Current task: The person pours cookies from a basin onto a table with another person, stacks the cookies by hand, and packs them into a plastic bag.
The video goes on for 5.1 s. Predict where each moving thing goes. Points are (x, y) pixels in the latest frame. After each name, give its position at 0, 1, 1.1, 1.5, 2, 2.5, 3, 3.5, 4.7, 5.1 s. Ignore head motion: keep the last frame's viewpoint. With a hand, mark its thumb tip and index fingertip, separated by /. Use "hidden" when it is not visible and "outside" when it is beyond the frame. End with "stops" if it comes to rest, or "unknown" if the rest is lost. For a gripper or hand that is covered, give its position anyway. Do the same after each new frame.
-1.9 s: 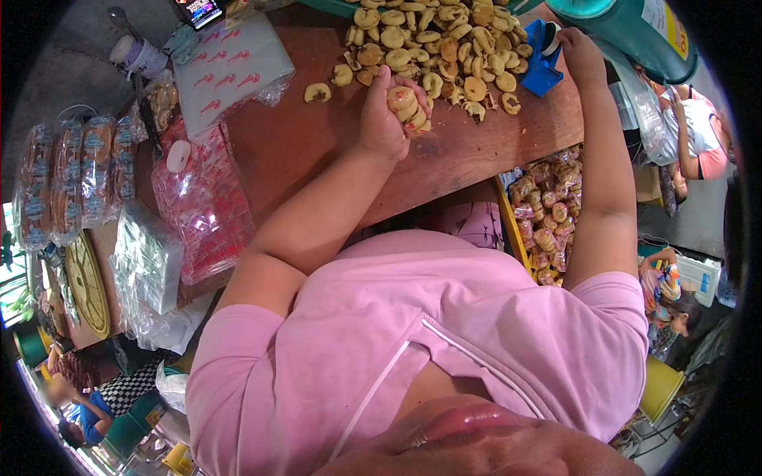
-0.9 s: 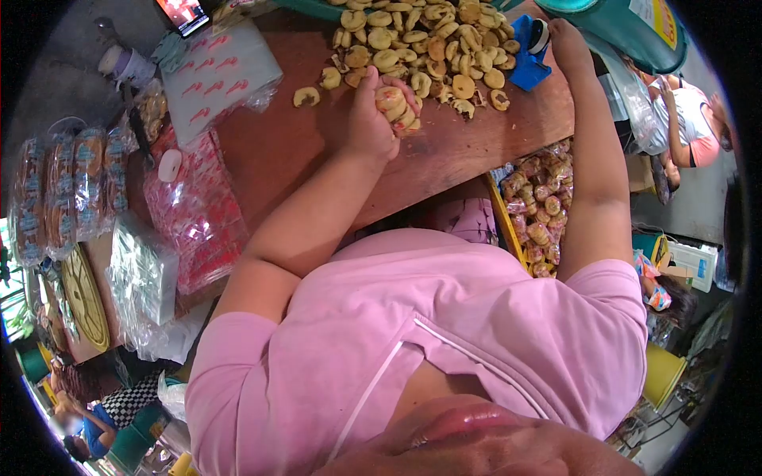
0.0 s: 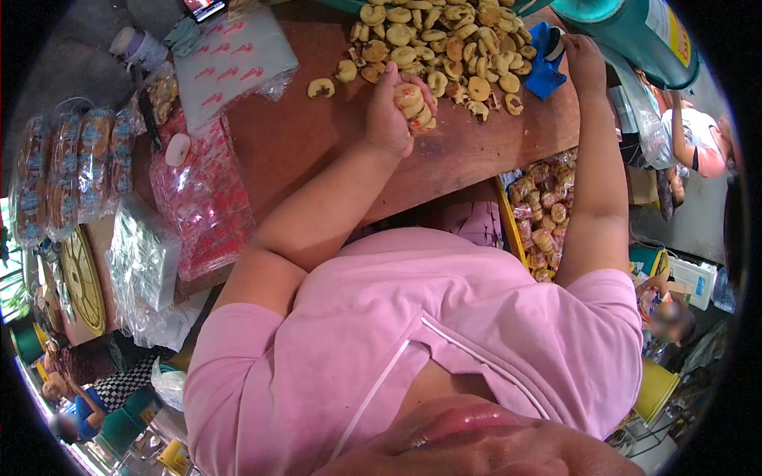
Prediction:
wrapped pack of cookies: (414, 105) (403, 101) (401, 99) (401, 99) (405, 99) (404, 97) (404, 104) (420, 121) hidden hidden
left hand: (385, 64)/(419, 94) (369, 61)/(403, 83) (366, 60)/(403, 82) (363, 60)/(401, 79) (363, 61)/(399, 79) (365, 63)/(400, 82) (371, 62)/(409, 86) (382, 64)/(422, 103) (224, 21)/(206, 6) (217, 10)/outside
right hand: (563, 37)/(566, 36) (554, 94)/(547, 91) (566, 93)/(558, 94) (554, 83)/(555, 87) (555, 85)/(558, 93) (537, 100)/(536, 101) (416, 123)/(441, 113) (436, 108)/(451, 108) (439, 167)/(444, 161) (442, 169)/(441, 162)

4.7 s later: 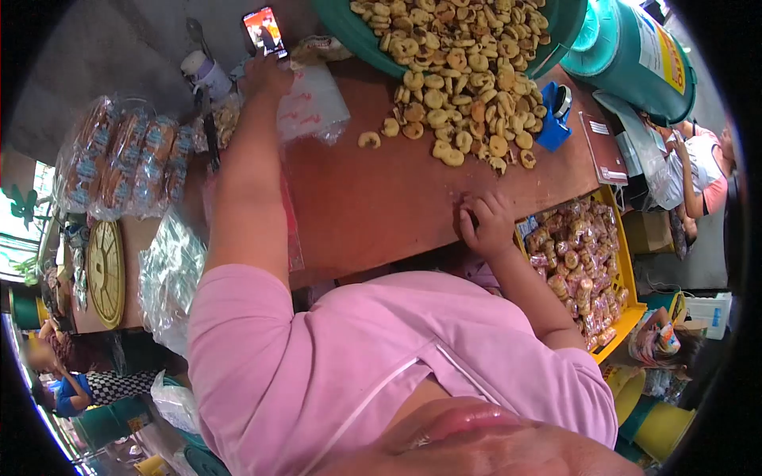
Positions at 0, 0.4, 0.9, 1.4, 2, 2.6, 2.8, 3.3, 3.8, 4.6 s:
small white rounded case: (237, 173) (237, 173) (237, 173) (237, 173) (237, 173) (234, 137) stops
left hand: (288, 68)/(273, 51) (281, 56)/(266, 30) (283, 83)/(282, 85) (461, 166)/(492, 174) (253, 212)/(239, 196) (244, 140)/(225, 130) (256, 184)/(245, 168) (262, 207)/(258, 202) (264, 210)/(263, 210) (252, 198)/(249, 193)
right hand: (464, 211)/(468, 206) (466, 213)/(465, 206) (469, 214)/(468, 209) (427, 247)/(416, 219) (479, 190)/(478, 174) (479, 189)/(479, 179) (479, 191)/(479, 181) (478, 192)/(478, 185) (477, 195)/(479, 189) (474, 198)/(478, 190)

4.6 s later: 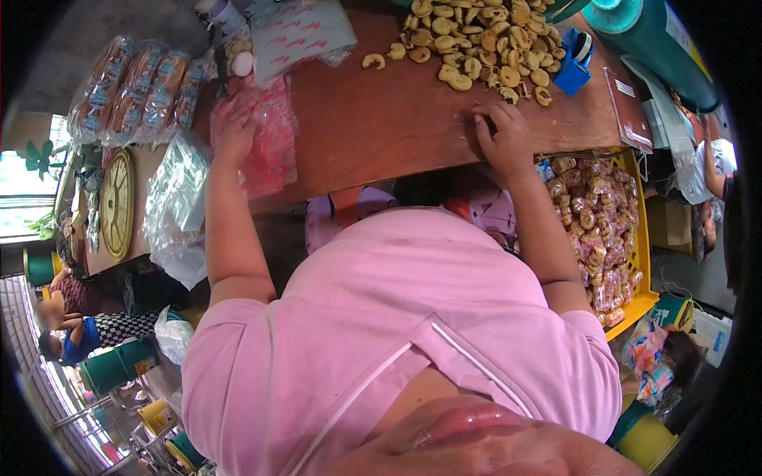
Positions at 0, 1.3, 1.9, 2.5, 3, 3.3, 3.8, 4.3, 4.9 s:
clear plastic wrapper with red print: (260, 136) (411, 129) (403, 140) (412, 130) (392, 134) stops
left hand: (255, 118)/(253, 114) (395, 135)/(380, 102) (373, 102)/(369, 111) (254, 72)/(239, 75) (367, 55)/(360, 46) (350, 44)/(347, 40) (351, 44)/(349, 42) (362, 51)/(380, 63) (349, 49)/(372, 55)
right hand: (478, 119)/(482, 112) (424, 124)/(444, 99) (449, 103)/(449, 98) (451, 111)/(455, 108) (445, 67)/(439, 50) (431, 35)/(420, 29) (429, 52)/(424, 43) (379, 69)/(379, 52) (414, 25)/(420, 13)

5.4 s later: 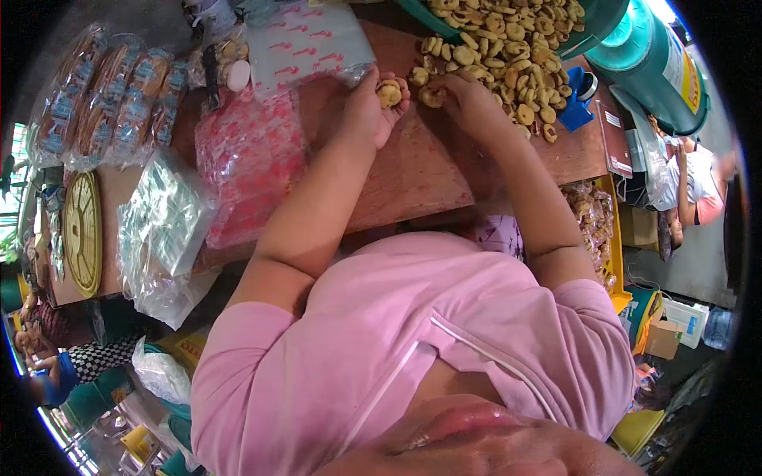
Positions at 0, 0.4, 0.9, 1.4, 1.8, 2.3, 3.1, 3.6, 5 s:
stack of ring cookies: (388, 93) (393, 94) (397, 103) (382, 94) (395, 105) (403, 108) (409, 110) (416, 112) (407, 103)
left hand: (370, 69)/(388, 77) (374, 72)/(393, 77) (380, 74)/(396, 83) (358, 69)/(375, 75) (375, 73)/(394, 82) (390, 73)/(411, 89) (398, 77)/(419, 86) (406, 73)/(428, 92) (388, 67)/(417, 90)
right hand: (446, 97)/(438, 84) (445, 101)/(442, 76) (436, 85)/(438, 73) (432, 92)/(432, 80) (405, 114)/(407, 93) (427, 87)/(426, 60) (429, 90)/(424, 79) (427, 100)/(425, 83) (422, 222)/(397, 161)

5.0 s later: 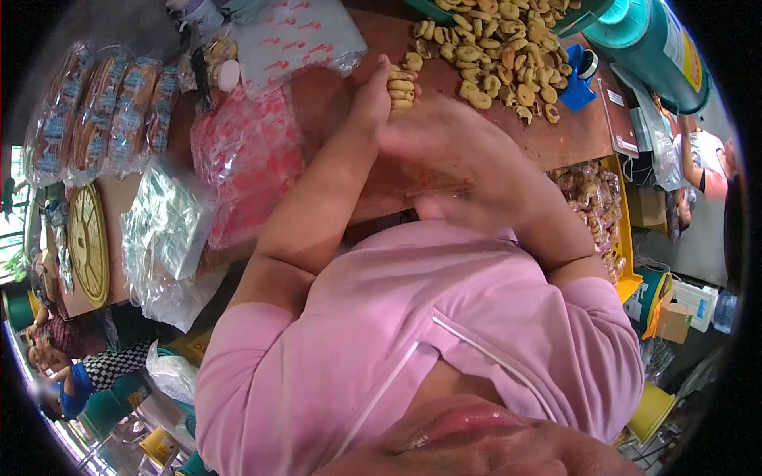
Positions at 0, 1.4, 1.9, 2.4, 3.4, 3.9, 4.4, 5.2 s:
clear plastic wrapper with red print: (402, 178) (402, 178) (402, 178) (443, 172) (447, 155) (436, 152) (416, 142) (419, 130)
stack of ring cookies: (401, 89) (433, 132) (493, 138) (459, 151) (456, 149) (434, 142) (426, 140) (416, 138)
left hand: (379, 54)/(410, 76) (408, 82)/(446, 104) (433, 158)/(425, 111) (447, 173)/(438, 118) (447, 166)/(462, 130) (428, 154)/(443, 121) (395, 157)/(385, 139) (408, 125)/(404, 118)
right hand: (416, 214)/(384, 151) (441, 169)/(450, 102) (486, 155)/(503, 112) (453, 171)/(469, 121) (472, 139)/(469, 146) (446, 171)/(441, 147) (433, 151)/(431, 138) (432, 152)/(428, 137)

